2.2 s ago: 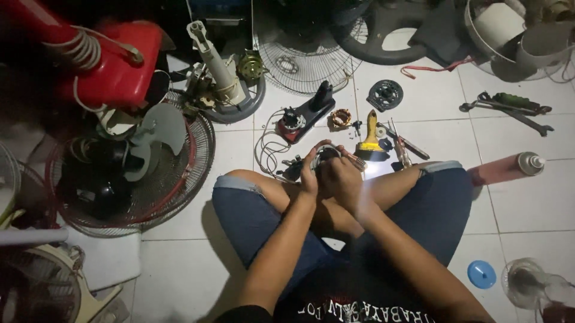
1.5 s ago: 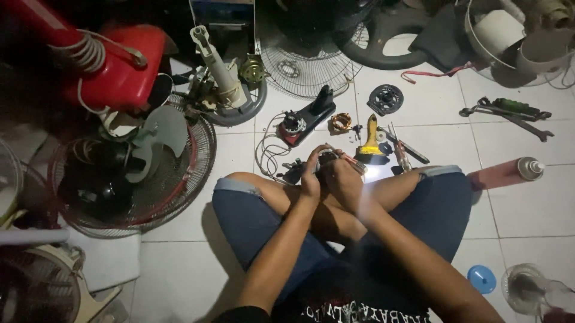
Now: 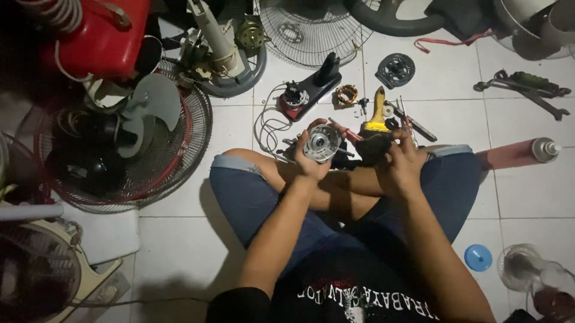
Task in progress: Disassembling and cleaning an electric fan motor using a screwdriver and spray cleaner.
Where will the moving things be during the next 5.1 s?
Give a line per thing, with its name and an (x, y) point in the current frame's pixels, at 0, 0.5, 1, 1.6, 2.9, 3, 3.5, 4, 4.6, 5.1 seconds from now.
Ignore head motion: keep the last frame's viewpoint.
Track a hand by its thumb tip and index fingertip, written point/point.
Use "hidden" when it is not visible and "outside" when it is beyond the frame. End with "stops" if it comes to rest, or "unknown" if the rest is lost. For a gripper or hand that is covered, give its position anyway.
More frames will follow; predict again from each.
silver motor end cover: (321, 143) (322, 142) (331, 145) (326, 146) (325, 147) (326, 146) (322, 139) (340, 141) (335, 157) (341, 161)
black cleaning rag: (374, 149) (328, 155) (337, 146) (332, 149) (368, 162) (368, 160) (377, 146) (376, 141) (375, 149) (360, 184)
left hand: (304, 131)/(323, 120) (309, 132)/(326, 121) (326, 137)/(339, 129) (317, 139)/(330, 129) (308, 136)/(326, 127) (309, 136)/(327, 127) (302, 127)/(322, 119) (313, 118)/(343, 111) (318, 129)/(344, 125) (317, 138)/(348, 128)
right hand: (381, 152)/(385, 141) (327, 165)/(321, 156) (327, 156)/(345, 147) (324, 159)/(339, 146) (367, 153)/(391, 150) (369, 150)/(388, 148) (391, 142)/(386, 134) (378, 148)/(412, 139) (383, 147)/(410, 142) (360, 188)/(347, 153)

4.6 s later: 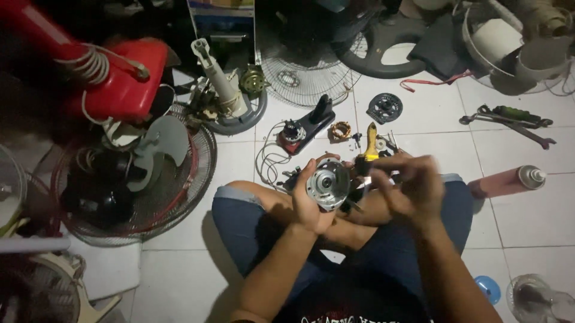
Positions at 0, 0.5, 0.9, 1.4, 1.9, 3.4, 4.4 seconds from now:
black cleaning rag: (361, 175) (351, 208) (348, 209) (344, 209) (369, 213) (379, 189) (344, 206)
left hand: (311, 159)/(335, 155) (311, 167)/(338, 158) (320, 176)/(343, 161) (316, 172)/(337, 161) (304, 165)/(330, 161) (326, 169)/(341, 157) (332, 175)/(346, 165)
right hand: (368, 174)/(390, 169) (353, 211)/(337, 180) (346, 228)/(333, 188) (345, 229)/(330, 189) (376, 202)/(371, 189) (351, 189)/(369, 180) (348, 206)/(346, 202)

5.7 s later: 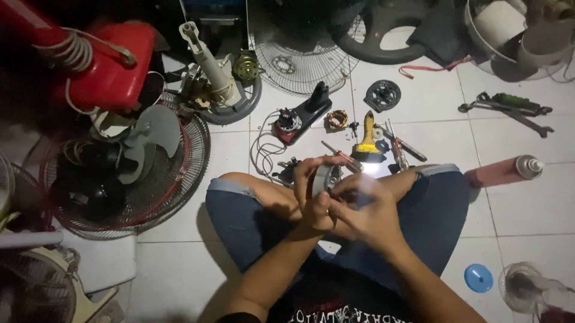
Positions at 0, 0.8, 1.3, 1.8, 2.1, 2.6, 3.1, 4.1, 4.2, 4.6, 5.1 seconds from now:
silver motor end cover: (323, 182) (335, 176) (342, 187) (340, 175) (341, 173) (342, 184) (334, 182) (314, 176) (311, 176) (318, 160) (347, 161)
black cleaning rag: (347, 197) (344, 191) (348, 190) (356, 178) (364, 183) (349, 181) (342, 177) (346, 186) (366, 184) (341, 194) (363, 186)
left hand: (327, 191)/(321, 155) (337, 167)/(326, 149) (341, 163)/(339, 155) (329, 160)/(345, 154) (326, 154)/(345, 153) (334, 162)/(351, 159) (325, 160)/(345, 159) (301, 155)/(337, 158) (301, 156)/(333, 153) (334, 160)/(317, 143) (315, 169)/(332, 164)
right hand: (326, 206)/(333, 191) (345, 175)/(344, 170) (357, 168)/(355, 185) (368, 178)/(371, 172) (368, 188)/(374, 179) (358, 164)/(358, 168) (357, 177)/(361, 170) (354, 189)/(372, 184) (367, 181)/(390, 181) (335, 195)/(337, 179) (353, 185)/(354, 167)

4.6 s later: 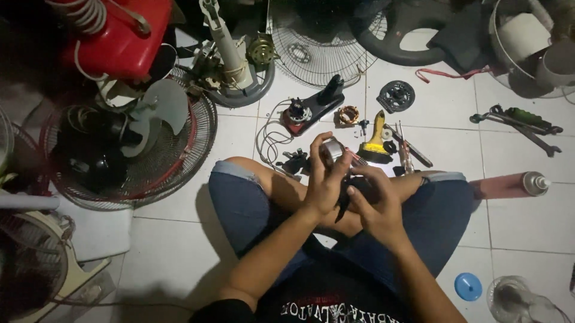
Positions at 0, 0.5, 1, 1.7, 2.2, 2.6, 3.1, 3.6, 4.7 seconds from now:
silver motor end cover: (334, 153) (361, 157) (371, 157) (339, 171) (349, 183) (330, 177) (338, 169) (335, 168) (365, 175)
black cleaning rag: (354, 190) (374, 184) (385, 183) (349, 189) (347, 198) (341, 204) (343, 201) (350, 195) (347, 201)
left hand: (353, 155)/(334, 135) (325, 162)/(341, 159) (330, 166)/(330, 165) (322, 138)/(345, 159) (334, 135)/(352, 164) (291, 133)/(328, 163) (306, 140)/(340, 122) (315, 143)/(355, 137) (338, 168)/(346, 151)
right hand: (348, 190)/(352, 174) (364, 183)/(367, 163) (362, 185)/(374, 164) (344, 192)/(351, 172) (356, 163)/(355, 156) (347, 185)/(339, 192) (349, 189)/(348, 188) (350, 194)/(354, 184) (353, 191)/(372, 150)

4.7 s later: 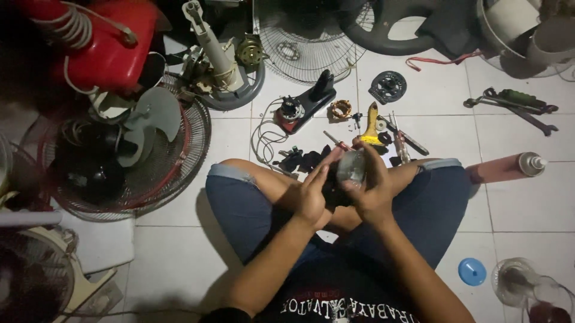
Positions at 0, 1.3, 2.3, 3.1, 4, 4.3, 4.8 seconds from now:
silver motor end cover: (351, 169) (415, 159) (410, 159) (382, 167) (380, 175) (382, 169) (366, 171)
black cleaning rag: (336, 196) (379, 193) (337, 176) (364, 162) (359, 169) (365, 176) (361, 182)
left hand: (326, 164)/(334, 146) (329, 174)/(324, 162) (337, 189)/(342, 169) (359, 174)/(372, 162) (361, 173)/(371, 165) (368, 186)/(375, 177) (363, 184)/(367, 171)
right hand: (341, 184)/(357, 143) (450, 150)/(407, 127) (444, 152)/(403, 127) (412, 150)/(383, 140) (385, 160)/(380, 170) (398, 150)/(387, 164) (375, 159)/(367, 160)

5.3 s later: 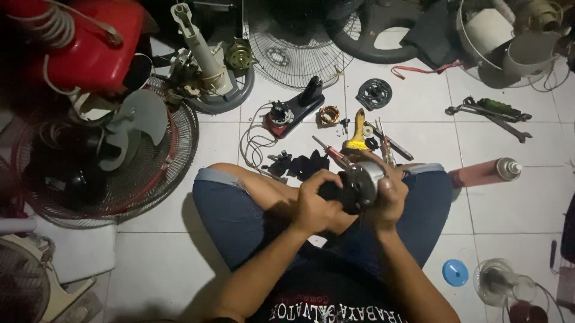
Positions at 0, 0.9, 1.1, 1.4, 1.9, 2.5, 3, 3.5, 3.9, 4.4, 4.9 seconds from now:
silver motor end cover: (364, 184) (356, 184) (356, 184) (357, 186) (361, 180) (330, 177) (320, 171) (344, 158) (353, 155) (334, 174) (333, 188)
black cleaning rag: (340, 193) (338, 189) (338, 185) (341, 197) (309, 186) (313, 192) (299, 181) (291, 162) (293, 165) (290, 170) (293, 188)
left hand: (339, 200)/(342, 189) (353, 190)/(341, 159) (345, 189)/(341, 164) (343, 200)/(341, 162) (302, 176)/(317, 161) (313, 178)/(327, 180) (292, 158)/(326, 147) (288, 145)/(305, 141) (286, 151)/(300, 147) (291, 177)/(332, 134) (303, 188)/(339, 147)
right hand: (380, 177)/(361, 147) (368, 182)/(375, 177) (373, 177)/(367, 171) (375, 179)/(371, 177) (387, 162)/(343, 151) (316, 185)/(340, 145) (336, 203)/(334, 213) (348, 187)/(340, 193) (351, 188)/(345, 188) (349, 206)/(336, 213) (345, 227)/(334, 219)

